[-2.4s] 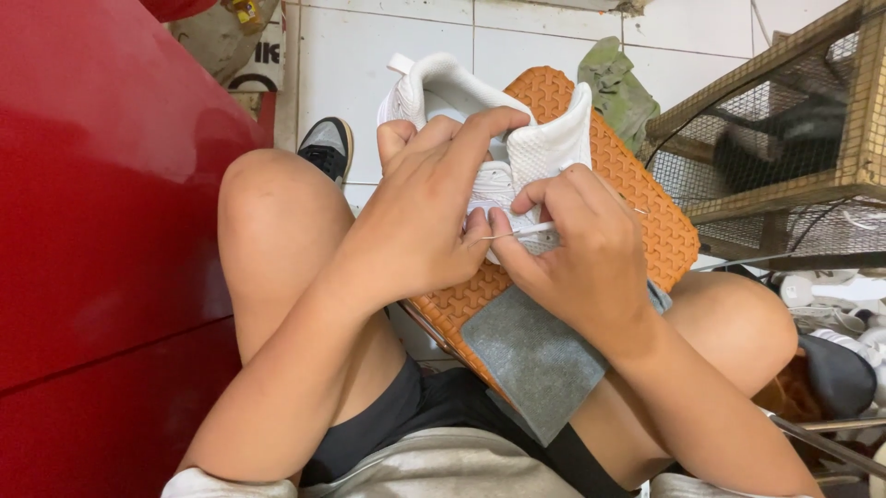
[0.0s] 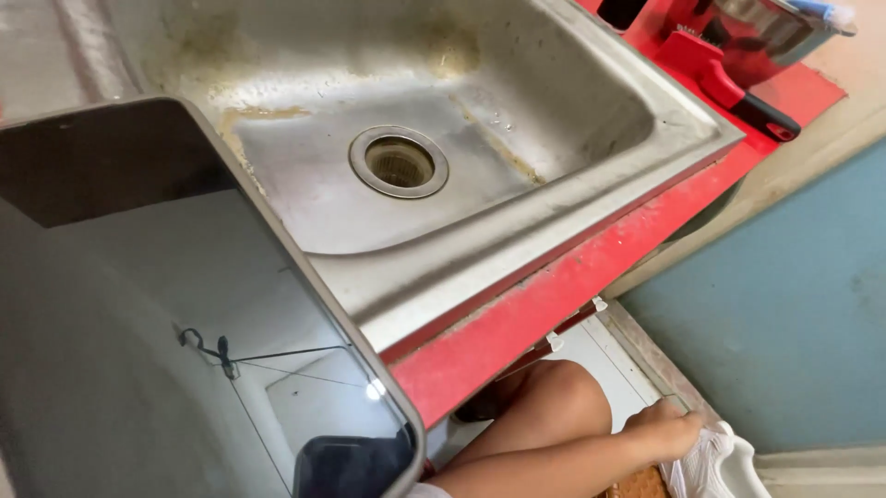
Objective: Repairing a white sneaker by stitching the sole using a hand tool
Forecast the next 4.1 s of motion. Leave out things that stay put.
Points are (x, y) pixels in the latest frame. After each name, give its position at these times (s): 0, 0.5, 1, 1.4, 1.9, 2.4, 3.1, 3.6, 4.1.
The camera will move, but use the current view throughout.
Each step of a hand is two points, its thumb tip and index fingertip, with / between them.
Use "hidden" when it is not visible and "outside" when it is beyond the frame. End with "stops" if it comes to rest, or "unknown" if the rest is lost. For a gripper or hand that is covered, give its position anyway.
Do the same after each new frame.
white sneaker: (713, 468) outside outside outside outside outside outside outside outside
left hand: (697, 414)/(681, 429) (734, 433)/(698, 457) (710, 377)/(733, 406) (710, 389)/(745, 415) (741, 422)/(769, 433) (741, 416)/(780, 457) (690, 371)/(758, 424) (761, 471)/(791, 486) outside/(802, 491)

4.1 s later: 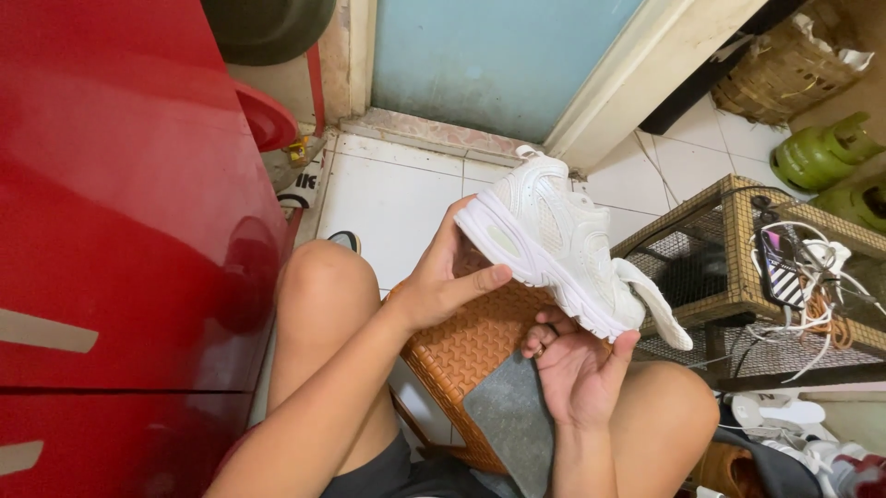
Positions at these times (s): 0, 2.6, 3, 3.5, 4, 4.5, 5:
white sneaker: (556, 252) (346, 197) (275, 205) (359, 138) (419, 59) (355, 151) (393, 121)
thin metal hand tool: hidden (567, 250) (557, 261) (544, 268) (530, 278) (492, 326) hidden
gray cloth: (512, 422) (512, 422) (512, 422) (512, 422) (512, 422) (512, 422) (530, 340)
orange plastic stool: (485, 346) (485, 346) (485, 346) (485, 346) (485, 346) (485, 346) (493, 287)
left hand: (504, 272)/(492, 205) (282, 190)/(320, 141) (246, 255)/(230, 161) (346, 175)/(205, 87) (544, 135)/outside (464, 217)/(338, 70) (456, 199)/(324, 60)
right hand: (638, 333)/(555, 301) (563, 249)/(570, 247) (554, 263)/(553, 249) (542, 276)/(536, 264) (526, 286)/(523, 274) (453, 365)/(482, 321) (468, 374)/(496, 329)

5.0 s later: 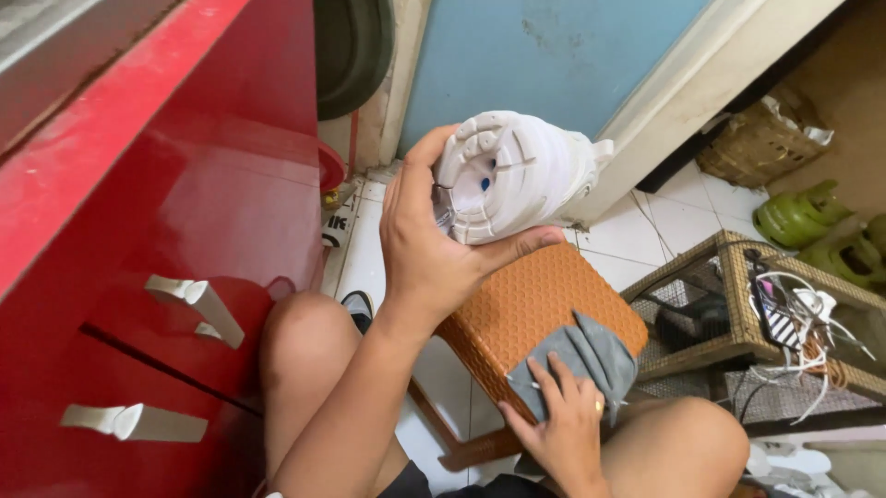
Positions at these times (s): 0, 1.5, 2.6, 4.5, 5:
white sneaker: (509, 180) (459, 175) (457, 180) (484, 367) (496, 361)
thin metal hand tool: hidden (581, 228) (557, 274) hidden hidden
gray cloth: (581, 362) (530, 261) (547, 233) hidden hidden
orange plastic stool: (540, 318) (490, 287) (502, 295) (541, 379) (541, 379)
left hand: (554, 237)/(460, 136) (489, 211)/(418, 142) (486, 211)/(421, 155) outside/(424, 271) (490, 497)/(436, 266)
right hand: (504, 405)/(531, 361) (570, 244)/(580, 247) (519, 283)/(547, 261) unknown

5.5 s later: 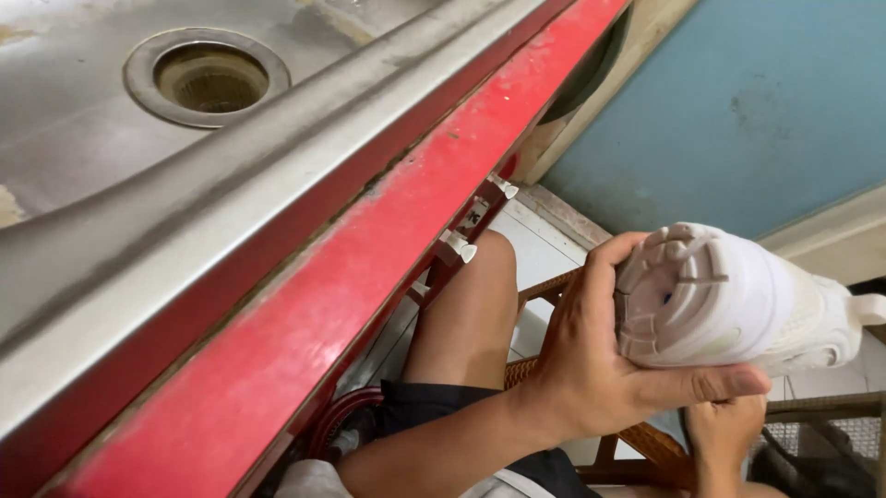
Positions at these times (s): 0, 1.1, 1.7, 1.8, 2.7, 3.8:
white sneaker: (734, 304) (606, 353) (605, 367) (603, 368) (627, 419) (584, 391)
thin metal hand tool: hidden (700, 378) (692, 371) (688, 372) (689, 378) (678, 368)
left hand: (734, 395)/(651, 248) (580, 244)/(632, 256) (586, 269)/(631, 282) (586, 273)/(627, 284) (644, 298)/(643, 327) (555, 276)/(613, 293)

